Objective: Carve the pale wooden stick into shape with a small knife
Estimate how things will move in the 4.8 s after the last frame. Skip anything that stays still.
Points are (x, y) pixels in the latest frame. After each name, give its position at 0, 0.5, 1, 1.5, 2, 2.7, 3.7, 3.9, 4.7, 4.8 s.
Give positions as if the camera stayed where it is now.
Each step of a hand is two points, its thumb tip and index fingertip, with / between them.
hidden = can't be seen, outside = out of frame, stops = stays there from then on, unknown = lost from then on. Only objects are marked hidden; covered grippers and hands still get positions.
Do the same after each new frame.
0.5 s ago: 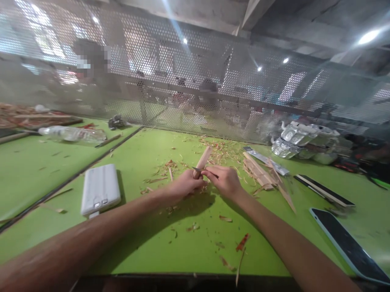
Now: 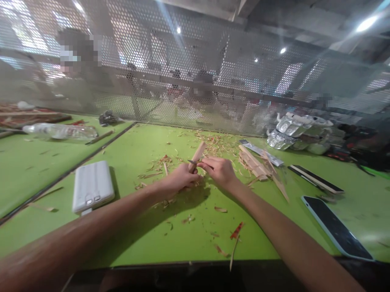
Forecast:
pale wooden stick: (195, 160) (196, 166) (215, 171) (197, 158) (199, 159) (198, 159) (211, 167) (200, 161) (192, 154) (192, 155)
small carving knife: (200, 163) (205, 159) (238, 153) (223, 149) (212, 154) (224, 150) (234, 148) (231, 145) (201, 163) (201, 163)
left hand: (204, 177)/(197, 176) (207, 184)/(199, 179) (214, 195)/(201, 190) (205, 177)/(196, 177) (206, 177)/(196, 179) (206, 177)/(196, 178) (210, 190)/(204, 185) (206, 181)/(200, 179) (196, 174)/(192, 171) (196, 174)/(192, 171)
right hand: (198, 164)/(198, 165) (204, 159)/(204, 160) (229, 148)/(230, 156) (216, 148)/(212, 148) (210, 154)/(209, 153) (218, 149)/(215, 148) (228, 145)/(228, 152) (227, 144)/(224, 149) (198, 164)/(193, 166) (198, 163)/(194, 164)

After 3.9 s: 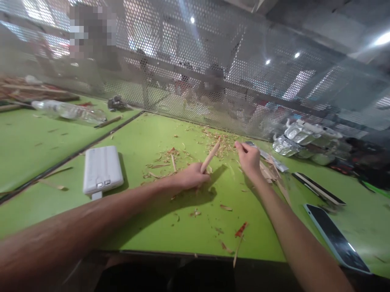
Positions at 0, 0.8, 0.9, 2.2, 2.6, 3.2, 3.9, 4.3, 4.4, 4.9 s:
pale wooden stick: (209, 158) (202, 150) (202, 152) (197, 150) (211, 171) (212, 162) (202, 156) (203, 155) (203, 155) (212, 161)
small carving knife: (240, 146) (210, 161) (210, 160) (225, 162) (237, 144) (227, 151) (218, 155) (215, 157) (215, 157) (241, 150)
left hand: (213, 179)/(207, 177) (203, 170)/(201, 168) (203, 171)/(200, 168) (212, 158)/(213, 154) (210, 159)/(214, 155) (203, 168)/(204, 170) (212, 161)/(206, 165) (209, 164)/(204, 164) (207, 165)/(203, 164) (211, 174)/(207, 171)
right hand: (237, 144)/(232, 149) (207, 161)/(202, 162) (207, 160)/(202, 161) (220, 149)/(215, 156) (225, 149)/(224, 153) (222, 152)/(220, 154) (216, 153)/(212, 156) (212, 158)/(207, 157) (212, 158)/(208, 157) (234, 147)/(232, 149)

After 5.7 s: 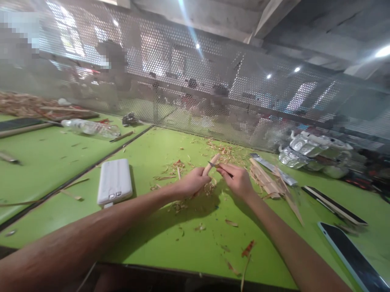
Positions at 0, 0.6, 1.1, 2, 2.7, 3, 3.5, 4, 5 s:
small carving knife: (221, 169) (237, 162) (226, 167) (234, 164) (218, 172) (223, 166) (224, 166) (239, 162) (235, 163)
left hand: (210, 180)/(208, 180) (217, 184)/(207, 185) (216, 180)/(203, 182) (212, 178)/(203, 177) (214, 184)/(209, 177) (218, 188)/(209, 180) (215, 191)/(206, 186) (216, 190)/(205, 186) (212, 185)/(208, 182)
right hand: (218, 169)/(213, 167) (234, 160)/(231, 160) (222, 167)/(216, 165) (229, 161)/(225, 162) (214, 172)/(211, 171) (221, 166)/(218, 166) (222, 165)/(221, 167) (233, 159)/(229, 161) (232, 161)/(231, 165)

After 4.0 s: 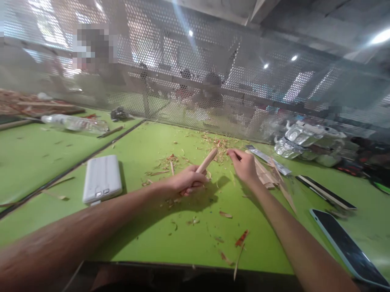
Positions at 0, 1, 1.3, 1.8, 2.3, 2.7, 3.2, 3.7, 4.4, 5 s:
pale wooden stick: (204, 165) (205, 166) (199, 165) (199, 163) (217, 172) (202, 165) stops
small carving knife: (234, 153) (230, 155) (227, 158) (212, 165) (241, 156) (216, 163) (214, 165) (215, 160) (230, 154) (218, 161)
left hand: (210, 182)/(199, 179) (207, 178)/(202, 175) (206, 174)/(199, 169) (206, 173)/(201, 170) (217, 188)/(213, 181) (209, 176)/(205, 171) (207, 177)/(202, 173) (206, 178)/(201, 174) (206, 175)/(204, 169) (207, 176)/(203, 171)
right hand: (228, 150)/(224, 153) (226, 153)/(227, 157) (222, 155)/(219, 158) (208, 166)/(206, 168) (235, 151)/(234, 159) (213, 162)/(209, 163) (212, 164)/(209, 163) (213, 161)/(209, 160) (224, 153)/(220, 154) (214, 161)/(212, 161)

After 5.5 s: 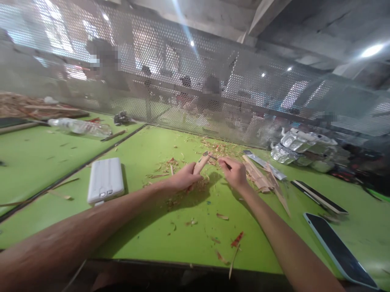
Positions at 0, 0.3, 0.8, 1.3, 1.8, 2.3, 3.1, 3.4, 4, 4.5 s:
pale wooden stick: (199, 166) (199, 168) (198, 165) (194, 161) (186, 164) (186, 165) (188, 164) (191, 164) (212, 168) (203, 162)
small carving knife: (220, 161) (214, 164) (236, 159) (227, 161) (211, 165) (201, 179) (203, 179) (208, 176) (237, 151) (212, 166)
left hand: (204, 178)/(200, 173) (203, 179)/(199, 174) (202, 179)/(197, 173) (199, 162)/(197, 158) (196, 159)/(191, 159) (188, 158)/(187, 156) (191, 160)/(192, 156) (190, 154)/(191, 153) (205, 177)/(207, 176) (207, 177)/(205, 172)
right hand: (218, 161)/(214, 162) (211, 166)/(209, 167) (230, 156)/(228, 161) (222, 158)/(218, 162) (203, 171)/(204, 176) (194, 183)/(193, 182) (192, 183)/(191, 173) (196, 179)/(196, 165) (227, 157)/(226, 155) (211, 168)/(214, 176)

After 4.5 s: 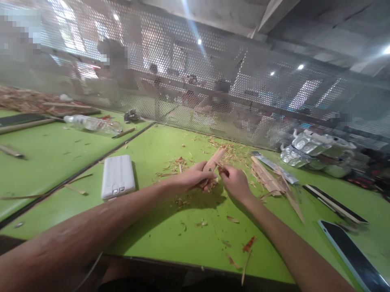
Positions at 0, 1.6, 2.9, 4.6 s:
pale wooden stick: (213, 163) (245, 189) (216, 165) (220, 175)
small carving knife: (221, 167) (239, 166) (224, 171) (247, 160)
left hand: (217, 178)/(215, 173) (235, 213)/(229, 195) (221, 185)/(216, 177) (226, 192)/(221, 183)
right hand: (221, 169)/(223, 177) (239, 169)/(239, 172) (232, 168)/(229, 171) (249, 163)/(249, 166)

